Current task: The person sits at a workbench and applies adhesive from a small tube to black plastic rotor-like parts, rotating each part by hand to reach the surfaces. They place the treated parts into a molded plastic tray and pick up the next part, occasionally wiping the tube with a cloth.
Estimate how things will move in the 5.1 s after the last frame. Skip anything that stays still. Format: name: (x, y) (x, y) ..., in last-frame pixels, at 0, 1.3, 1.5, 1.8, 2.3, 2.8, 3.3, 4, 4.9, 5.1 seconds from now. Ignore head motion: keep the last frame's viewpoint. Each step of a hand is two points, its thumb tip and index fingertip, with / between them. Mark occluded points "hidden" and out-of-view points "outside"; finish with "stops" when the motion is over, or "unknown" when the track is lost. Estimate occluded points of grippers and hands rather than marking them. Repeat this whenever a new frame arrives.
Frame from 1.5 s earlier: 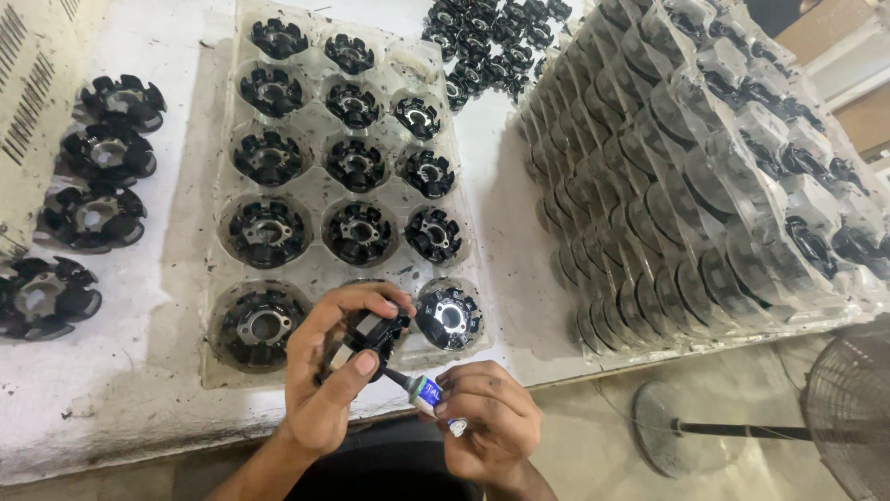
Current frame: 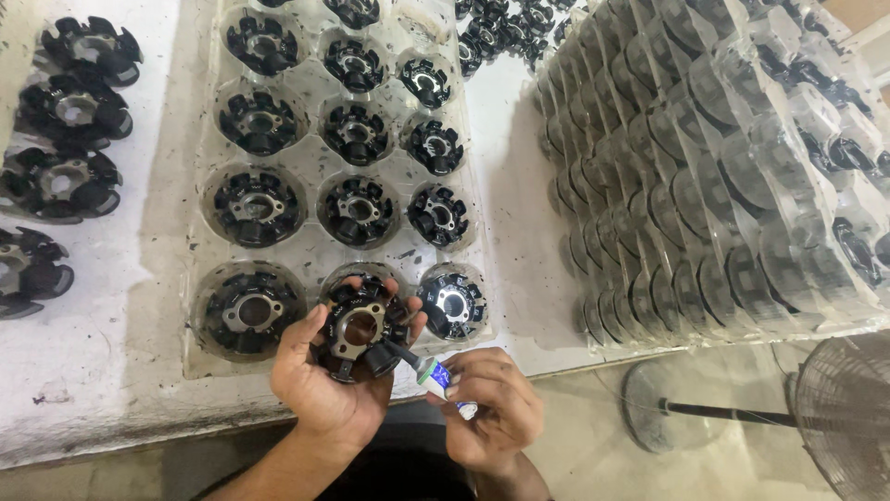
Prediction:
black plastic rotor part: (360, 328) (367, 328) (365, 329) (365, 329) (367, 334) (372, 334) (374, 333) (356, 309) (400, 108) (408, 73)
small blue and white adhesive tube: (435, 377) (448, 404) (445, 399) (440, 392) (437, 388) (445, 386) (444, 384) (486, 381) (511, 363) (515, 357)
left hand: (314, 309)/(355, 285) (320, 293)/(378, 278) (318, 295)/(374, 279) (319, 302)/(371, 283) (322, 304)/(373, 286) (327, 303)/(376, 288) (331, 303)/(380, 287) (312, 274)/(365, 262) unknown
right hand: (430, 388)/(458, 390) (428, 412)/(470, 419) (427, 407)/(465, 412) (429, 397)/(459, 402) (440, 403)/(458, 397) (446, 396)/(470, 397) (441, 394)/(467, 393) (491, 393)/(509, 389) (513, 370)/(526, 368) (519, 368)/(530, 364)

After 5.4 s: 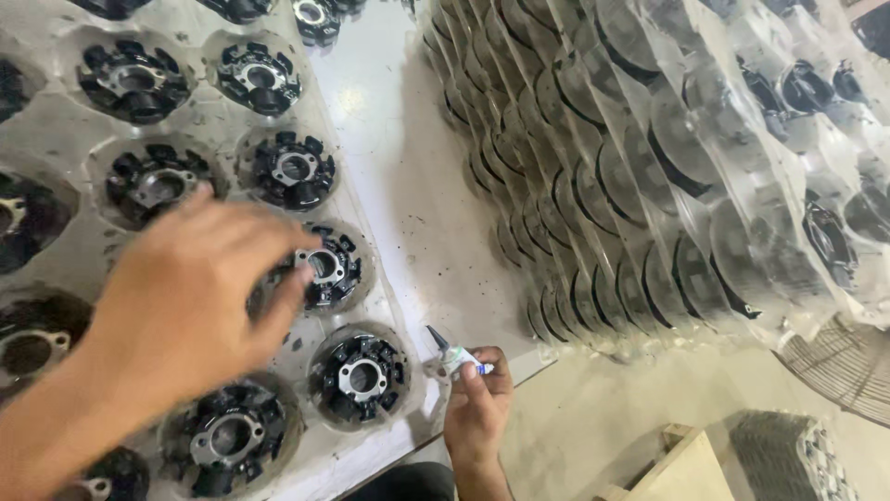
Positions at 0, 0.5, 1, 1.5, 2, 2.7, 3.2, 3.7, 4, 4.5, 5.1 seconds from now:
black plastic rotor part: (239, 6) (239, 6) (239, 6) (239, 6) (239, 6) (252, 30) outside outside outside (781, 358) (695, 359)
small blue and white adhesive tube: (459, 362) outside hidden hidden hidden hidden hidden hidden hidden hidden hidden
clear molded tray of rotor parts: (174, 202) (174, 202) (174, 202) (174, 202) (174, 202) (207, 240) (107, 184) (597, 15) (736, 27) (732, 68) (771, 22)
left hand: (304, 274)/(305, 246) outside outside outside (271, 459)/(274, 441) (303, 472)/(289, 473) outside outside outside outside outside
right hand: (470, 371)/(476, 360) outside/(331, 496) (318, 464)/(321, 451) (357, 435)/(363, 425) (317, 48)/(325, 38) outside outside outside outside (888, 352)/(859, 350) (836, 380)/(809, 366)

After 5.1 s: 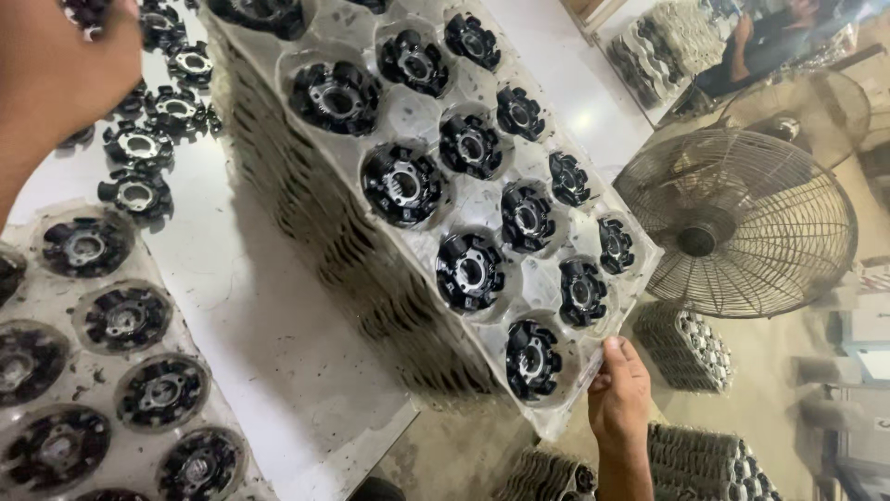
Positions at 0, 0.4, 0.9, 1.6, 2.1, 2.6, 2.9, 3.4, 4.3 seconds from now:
black plastic rotor part: (533, 359) (573, 310) hidden hidden hidden hidden hidden hidden hidden
left hand: (109, 22)/(108, 19) outside outside outside outside outside outside outside outside
right hand: (616, 357)/(601, 349) (479, 387)/(462, 398) (418, 406)/(425, 399) outside outside outside outside outside outside

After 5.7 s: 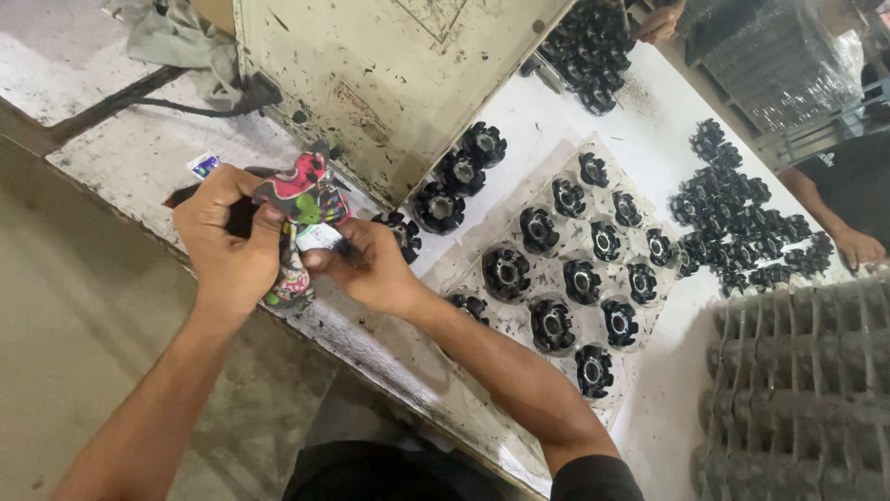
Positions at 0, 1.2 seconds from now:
small blue and white adhesive tube: (321, 239) (323, 262)
left hand: (276, 193)/(267, 208) (265, 215)/(268, 212)
right hand: (309, 258)/(307, 246) (320, 286)/(312, 285)

